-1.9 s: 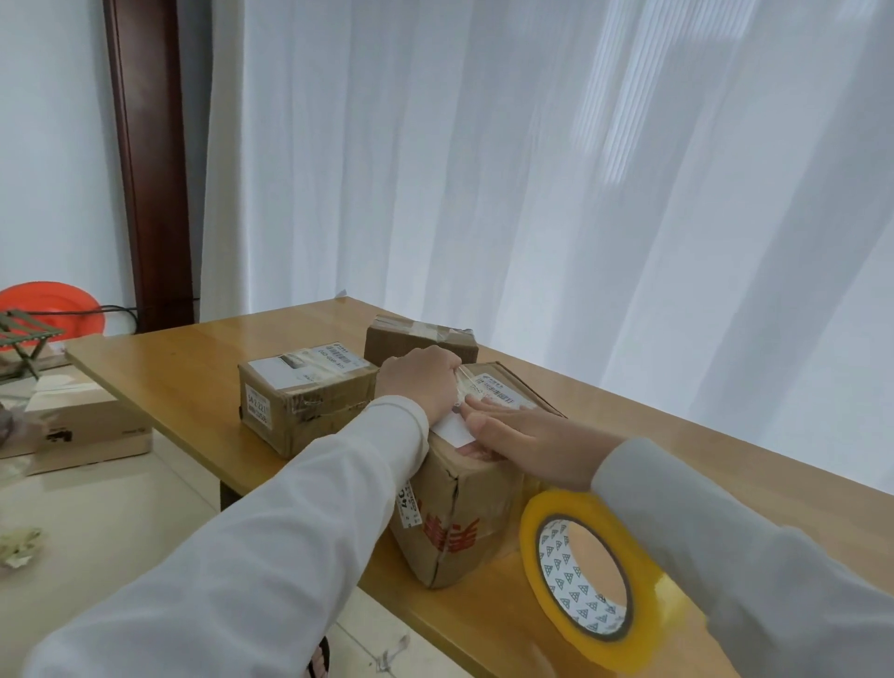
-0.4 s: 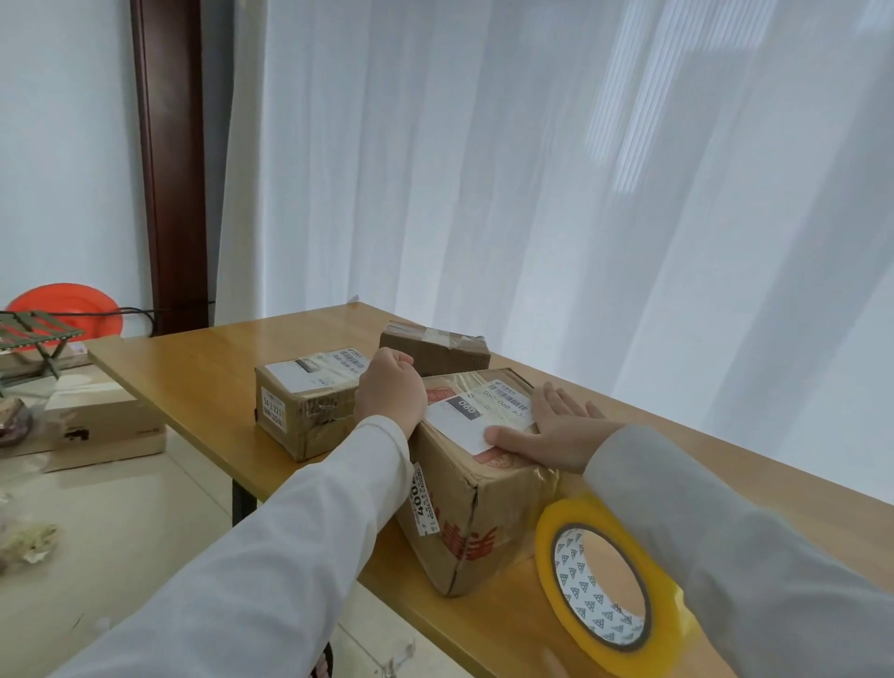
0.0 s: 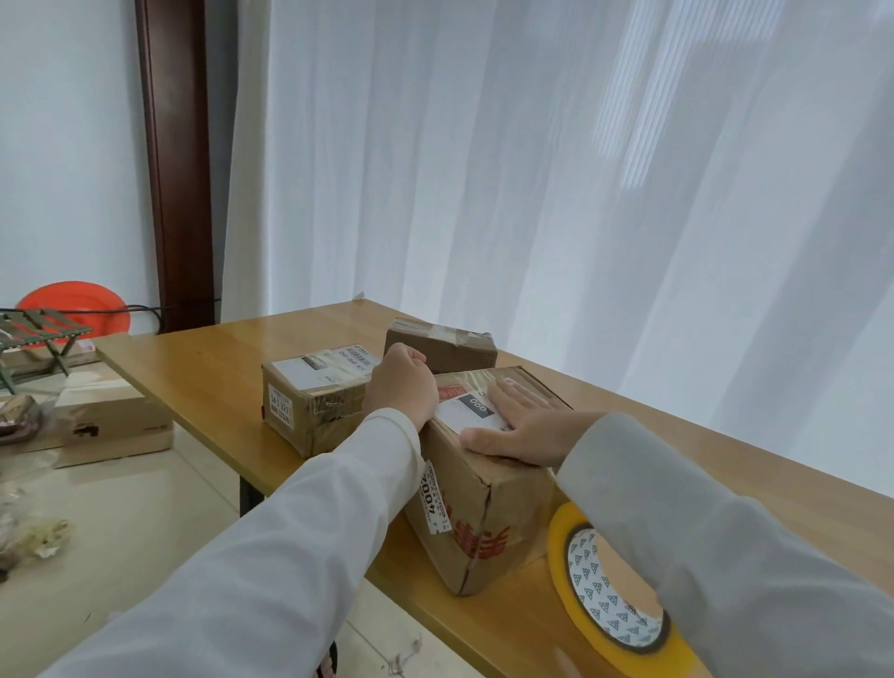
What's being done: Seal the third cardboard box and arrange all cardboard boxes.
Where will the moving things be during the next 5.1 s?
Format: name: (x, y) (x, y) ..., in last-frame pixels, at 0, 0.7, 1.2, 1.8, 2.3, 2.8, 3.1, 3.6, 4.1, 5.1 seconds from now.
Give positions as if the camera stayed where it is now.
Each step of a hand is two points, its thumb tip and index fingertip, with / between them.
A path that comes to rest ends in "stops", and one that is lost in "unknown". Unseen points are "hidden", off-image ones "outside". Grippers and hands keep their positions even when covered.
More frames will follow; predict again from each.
large cardboard box with red print: (482, 479) (492, 477) (502, 486) (487, 497) (493, 503) (501, 510) (492, 495) (483, 477) (490, 487) hidden
roll of yellowish packing tape: (622, 590) (622, 590) (622, 590) (639, 570) (657, 590) (656, 594) (665, 595) (661, 398) (617, 379) hidden
left hand: (404, 358)/(418, 355) (469, 362)/(447, 370) (448, 378)/(440, 380) (534, 429)/(520, 385) (540, 440)/(514, 394) (509, 496)/(476, 409) (448, 403)/(416, 402) (412, 463)/(419, 482) (510, 327)/(492, 359) unknown
right hand: (457, 432)/(488, 380) (555, 425)/(577, 417) (586, 441)/(608, 464) (608, 431)/(615, 490) (615, 473)/(648, 541) (604, 469)/(636, 547) (655, 522)/(624, 558) (681, 323)/(632, 348) (631, 303)/(568, 337) unknown

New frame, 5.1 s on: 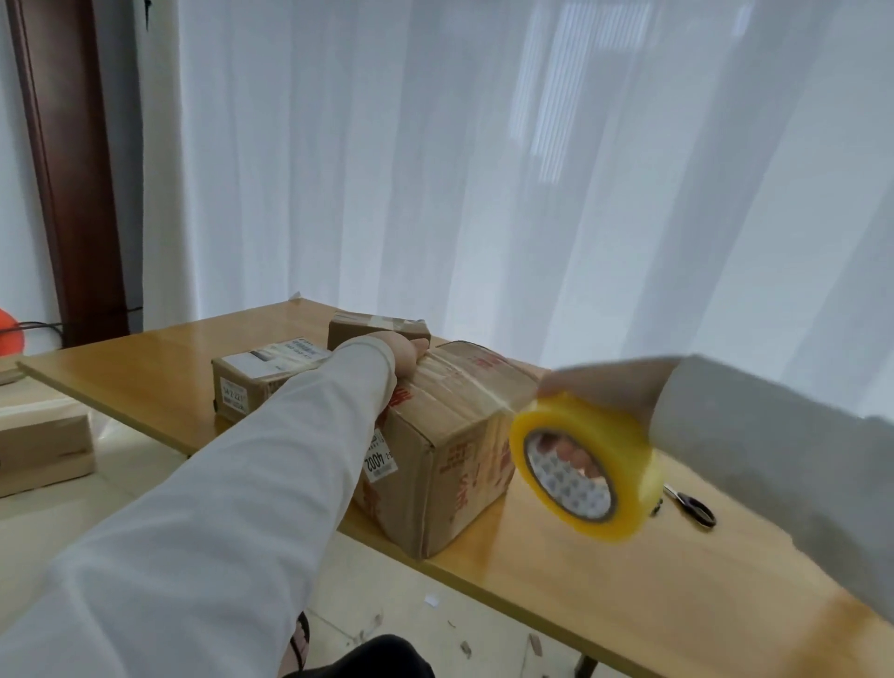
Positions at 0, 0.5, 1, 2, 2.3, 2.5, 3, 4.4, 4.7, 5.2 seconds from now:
black-handled scissors: (680, 503) hidden hidden hidden (663, 484) (659, 482) (643, 392) (672, 446) (654, 497) (654, 497)

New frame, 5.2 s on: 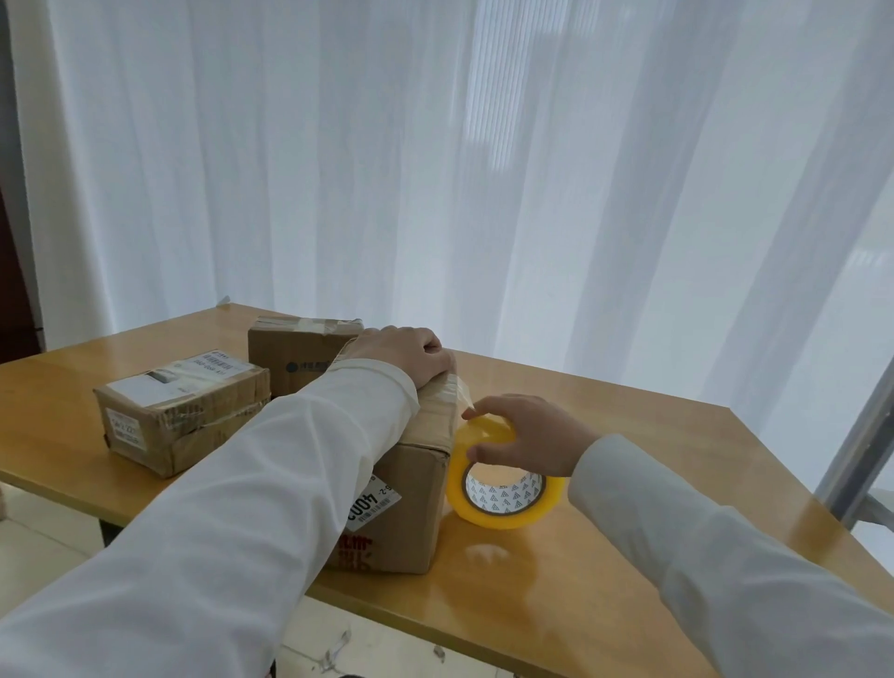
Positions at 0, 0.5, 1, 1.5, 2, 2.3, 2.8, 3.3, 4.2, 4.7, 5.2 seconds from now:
large cardboard box with red print: (397, 470) (397, 471) (397, 471) (396, 472) (390, 456) (394, 396) (485, 456) (472, 465) (459, 402) (456, 366) (456, 366)
roll of yellowish packing tape: (504, 474) (510, 475) (581, 448) (627, 476) stops
small cardboard box with white labels: (182, 412) (182, 412) (182, 412) (182, 412) (182, 412) (182, 412) (182, 412) (182, 412) (208, 390) (203, 393) (177, 381)
small cardboard box with blue logo: (302, 352) (302, 352) (302, 352) (302, 352) (302, 352) (302, 352) (302, 352) (302, 352) (302, 352) (302, 352) (285, 339)
left hand: (450, 351)/(437, 351) (452, 352)/(440, 354) (450, 350)/(438, 354) (448, 349)/(439, 353) (370, 318)/(341, 328) (367, 265)/(378, 313) (358, 328)/(374, 365) (411, 371)/(400, 379) (233, 385)/(161, 357) (219, 400)/(102, 380) (203, 397)/(87, 377)
right hand: (463, 446)/(459, 408) (470, 451)/(464, 414) (540, 424)/(548, 390) (516, 387)/(534, 414) (418, 382)/(418, 412) (439, 341)/(411, 317) (508, 341)/(509, 329) (493, 348)/(496, 342) (488, 405)/(457, 339) (391, 326)/(396, 295) (307, 362)/(331, 308)

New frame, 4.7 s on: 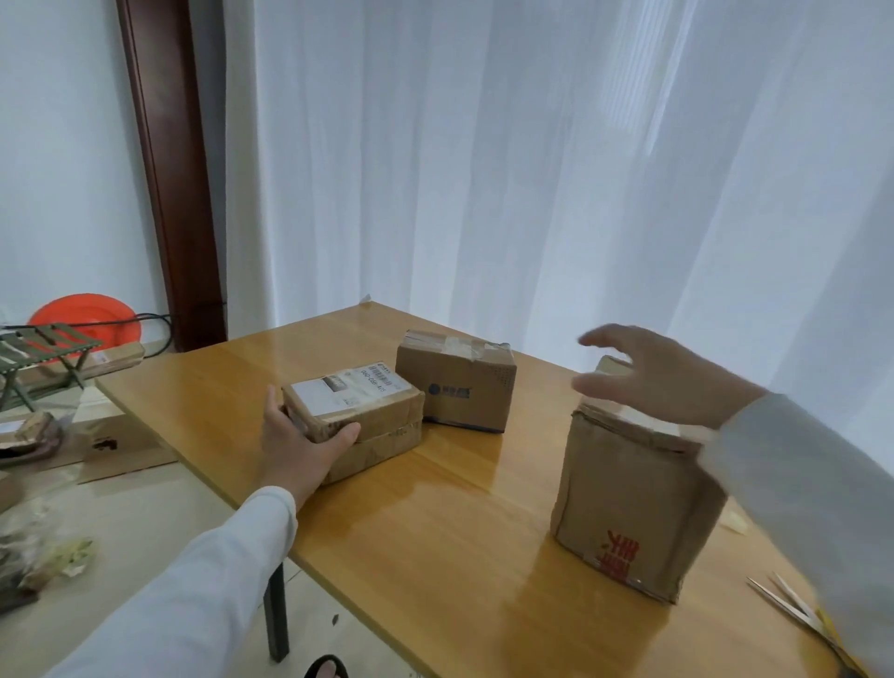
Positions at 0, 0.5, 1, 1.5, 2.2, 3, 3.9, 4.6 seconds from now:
small cardboard box with white labels: (353, 419) (329, 400) (311, 396) (353, 406) (439, 397) (387, 396) (366, 394) (394, 395)
small cardboard box with blue logo: (455, 380) (444, 377) (448, 399) (480, 438) (498, 437) (482, 433) (459, 427) (468, 435)
left hand: (366, 426)/(269, 387) (351, 416)/(258, 383) (332, 408)/(241, 389) (385, 439)/(292, 384) (452, 446)/(384, 382) (445, 444)/(411, 395) (395, 409)/(317, 393) (345, 384)/(363, 392)
right hand: (567, 380)/(570, 336) (449, 388)/(477, 329) (452, 393)/(497, 357) (435, 425)/(498, 407) (460, 390)/(522, 385) (467, 404)/(528, 376) (476, 399)/(517, 408) (471, 425)/(504, 440)

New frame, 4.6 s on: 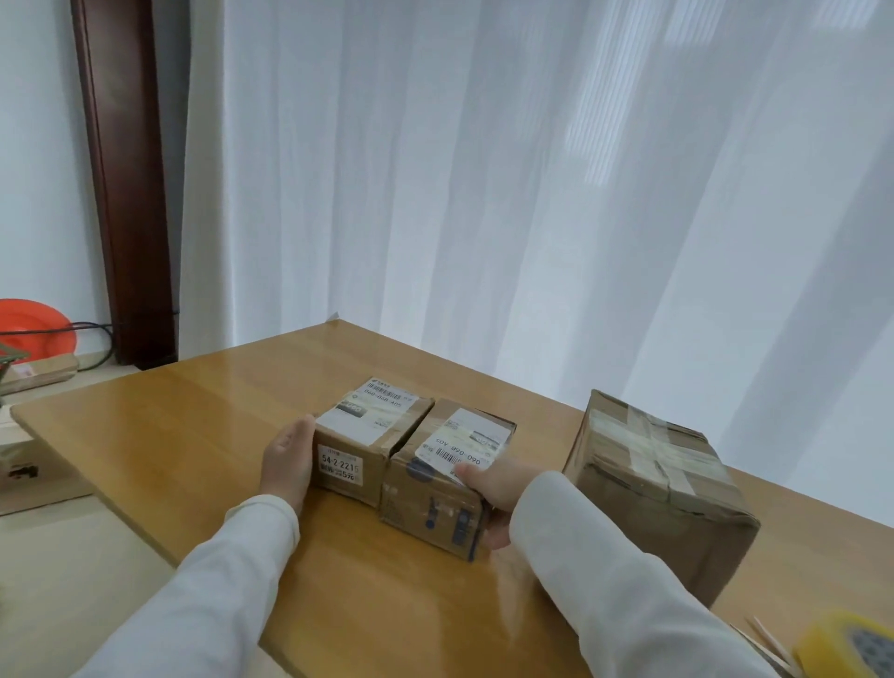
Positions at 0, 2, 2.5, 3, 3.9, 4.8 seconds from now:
large cardboard box with red print: (659, 496) (659, 496) (659, 496) (695, 547) (690, 589) (630, 496)
small cardboard box with white labels: (370, 439) (399, 433) (407, 427) stops
small cardboard box with blue logo: (447, 477) (474, 473) (499, 458) stops
left hand: (312, 417)/(332, 427) (356, 419)/(363, 431) (383, 441)/(366, 425) (353, 451)/(343, 439) (587, 504)/(554, 493) (598, 484)/(555, 440)
right hand: (449, 463)/(482, 478) (474, 494)/(469, 418) (531, 396)/(564, 358) (746, 461)/(739, 473) (666, 478)/(683, 450) (659, 468)/(677, 460)

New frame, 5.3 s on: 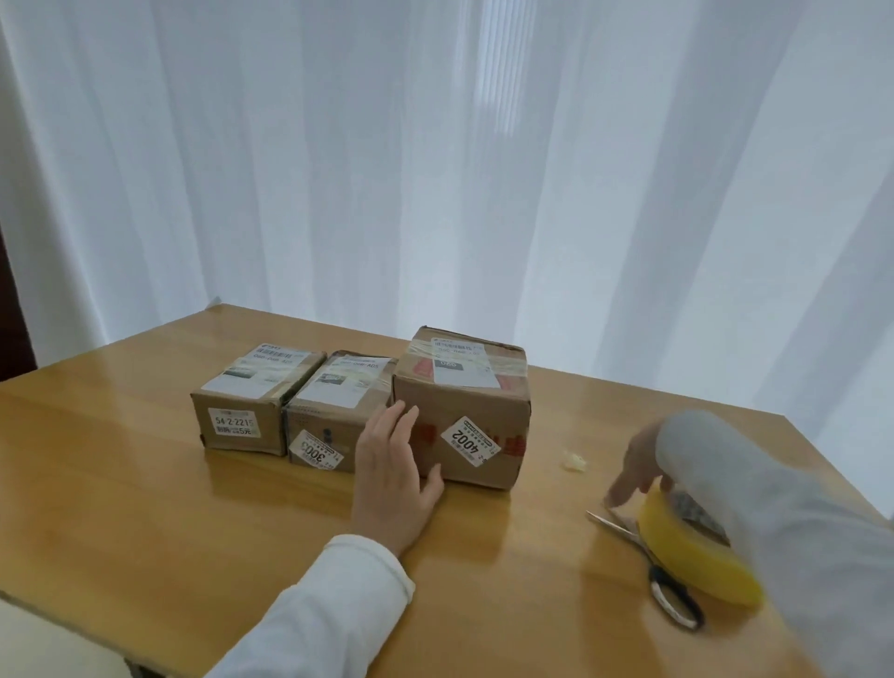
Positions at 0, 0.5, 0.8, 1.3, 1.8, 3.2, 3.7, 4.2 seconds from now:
large cardboard box with red print: (461, 405) (461, 405) (461, 405) (458, 407) (430, 398) (430, 398) (430, 398) (458, 425)
small cardboard box with white labels: (257, 397) (257, 397) (257, 397) (260, 396) (254, 382) (242, 382) (240, 382) (269, 404)

